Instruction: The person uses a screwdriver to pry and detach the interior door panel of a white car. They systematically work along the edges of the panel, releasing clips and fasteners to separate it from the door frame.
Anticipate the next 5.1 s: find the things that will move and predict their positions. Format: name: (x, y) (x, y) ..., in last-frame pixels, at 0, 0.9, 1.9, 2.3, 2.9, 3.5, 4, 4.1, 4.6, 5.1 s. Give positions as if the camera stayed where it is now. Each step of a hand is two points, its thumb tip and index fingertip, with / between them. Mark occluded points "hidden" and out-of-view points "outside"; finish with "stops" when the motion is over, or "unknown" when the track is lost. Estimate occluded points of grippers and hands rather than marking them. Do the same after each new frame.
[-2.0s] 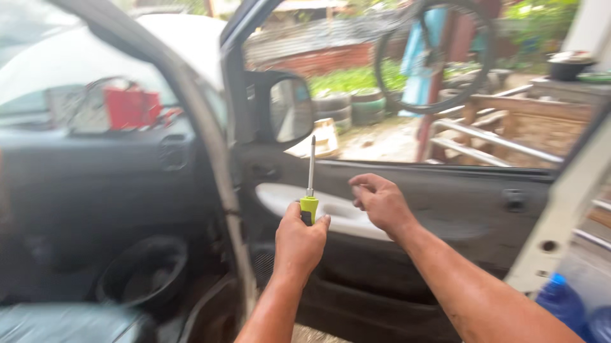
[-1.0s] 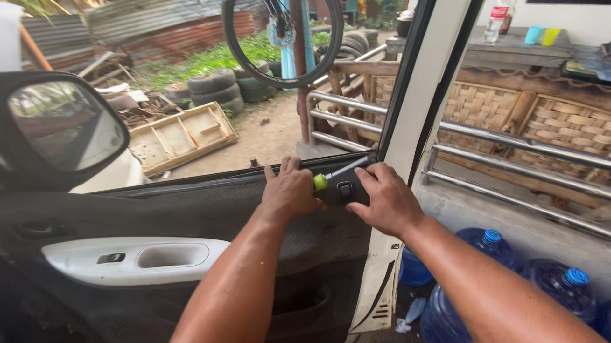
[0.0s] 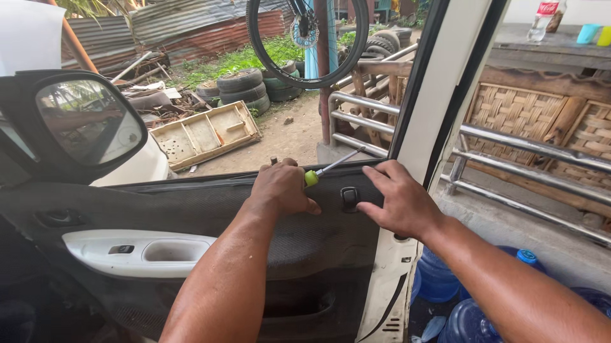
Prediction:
green and black screwdriver: (311, 177) (345, 193) (343, 192) (335, 195) (331, 195) (333, 190) (327, 189) (329, 189) (335, 188) (334, 189)
white car door with dark interior panel: (229, 212) (269, 226) (272, 225) (274, 214) (278, 214) (278, 213) (272, 211) (272, 210) (274, 208) (277, 204)
left hand: (319, 215)/(301, 191) (347, 211)/(338, 199) (341, 210)/(338, 197) (346, 210)/(330, 183) (345, 213)/(327, 189) (361, 203)/(330, 204) (351, 201)/(328, 212) (351, 201)/(328, 211) (355, 196)/(335, 208) (355, 196)/(334, 208)
right hand: (362, 208)/(367, 168) (390, 213)/(383, 211) (385, 226)/(378, 222) (386, 216)/(380, 217) (383, 215)/(374, 213) (371, 217)/(362, 217) (370, 214)/(359, 214) (370, 213)/(360, 214) (369, 215)/(360, 218) (379, 215)/(369, 217)

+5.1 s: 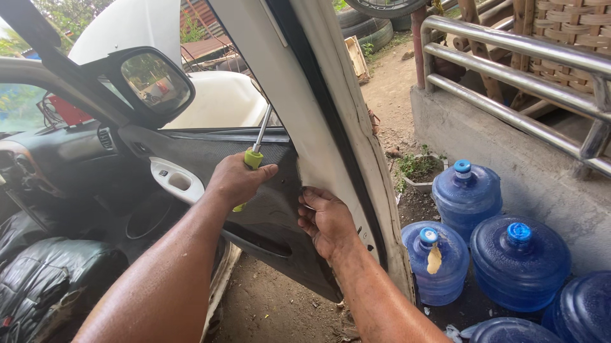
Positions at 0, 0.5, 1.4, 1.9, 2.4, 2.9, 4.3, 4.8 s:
green and black screwdriver: (253, 157) (262, 158) (261, 156) (264, 152) (267, 150) (265, 149) (270, 156) (271, 156)
white car door with dark interior panel: (208, 162) (209, 162) (192, 171) (199, 172) (208, 168) (212, 165) (197, 179) (191, 180)
left hand: (275, 168)/(257, 175) (289, 181)/(259, 176) (284, 186)/(259, 169) (284, 177)/(260, 162) (287, 175)/(263, 161) (286, 178)/(263, 165) (284, 186)/(266, 166) (281, 188)/(267, 171)
right hand: (307, 193)/(302, 192) (297, 202)/(292, 201) (298, 192)/(299, 186) (275, 218)/(274, 217) (265, 221)/(262, 223) (289, 194)/(287, 195) (279, 204)/(280, 198) (272, 200)/(277, 206)

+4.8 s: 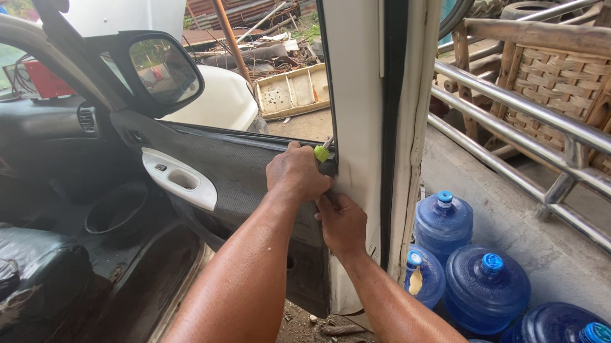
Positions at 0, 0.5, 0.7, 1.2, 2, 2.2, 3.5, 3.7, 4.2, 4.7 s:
right hand: (317, 196)/(318, 203) (323, 201)/(321, 195) (323, 195)/(325, 197) (327, 193)/(328, 191) (330, 191)/(330, 197) (325, 198)/(326, 193) (333, 198)/(334, 191) (330, 198)/(335, 190) (329, 195)/(335, 189) (338, 195)/(335, 200)

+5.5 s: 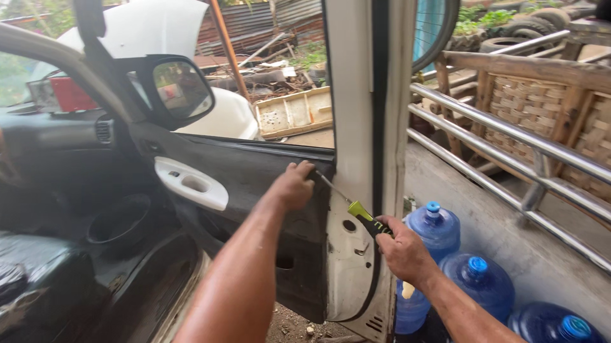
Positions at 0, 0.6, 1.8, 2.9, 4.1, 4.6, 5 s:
green and black screwdriver: (358, 211) (372, 221) (372, 217) (371, 217) (368, 215) (385, 217) (385, 213)
left hand: (312, 180)/(312, 162) (316, 190)/(318, 164) (302, 194)/(311, 163) (299, 197)/(310, 164) (305, 196)/(311, 162) (369, 237)/(386, 210) (379, 218)/(378, 212)
right hand: (379, 236)/(374, 228) (397, 246)/(396, 228) (387, 242)/(391, 224) (388, 241)/(394, 223) (394, 232)/(397, 225) (397, 221)/(397, 225) (397, 219)/(403, 213)

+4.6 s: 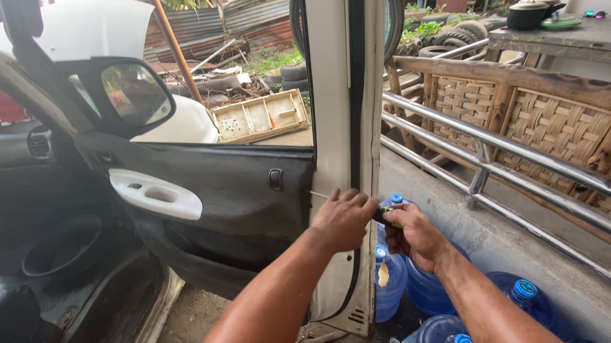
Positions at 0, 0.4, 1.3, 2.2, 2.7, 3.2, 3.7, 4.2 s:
left hand: (361, 232)/(374, 203) (367, 212)/(366, 207) (361, 215)/(369, 205) (377, 215)/(378, 203) (358, 212)/(367, 203) (354, 219)/(364, 211) (352, 226)/(359, 215) (358, 226)/(360, 212)
right hand: (386, 213)/(385, 217) (387, 210)/(391, 204) (382, 219)/(387, 202) (392, 204)/(387, 230) (393, 197)/(391, 219) (388, 224)/(388, 215) (375, 230)/(381, 212) (370, 233)/(382, 207)

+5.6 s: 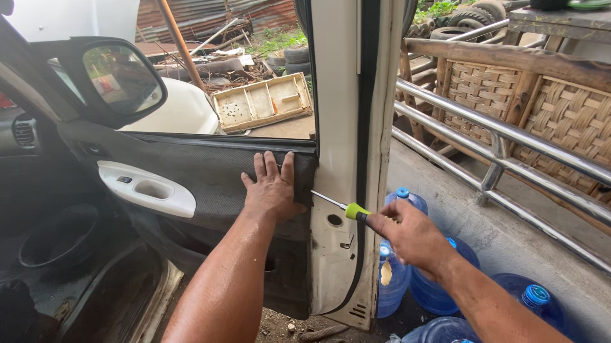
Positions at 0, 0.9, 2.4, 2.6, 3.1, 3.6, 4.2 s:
right hand: (377, 220)/(382, 224) (367, 221)/(376, 217) (369, 215)/(370, 228) (362, 230)/(368, 223) (366, 216)/(370, 228) (370, 224)/(371, 207) (371, 221)/(372, 224)

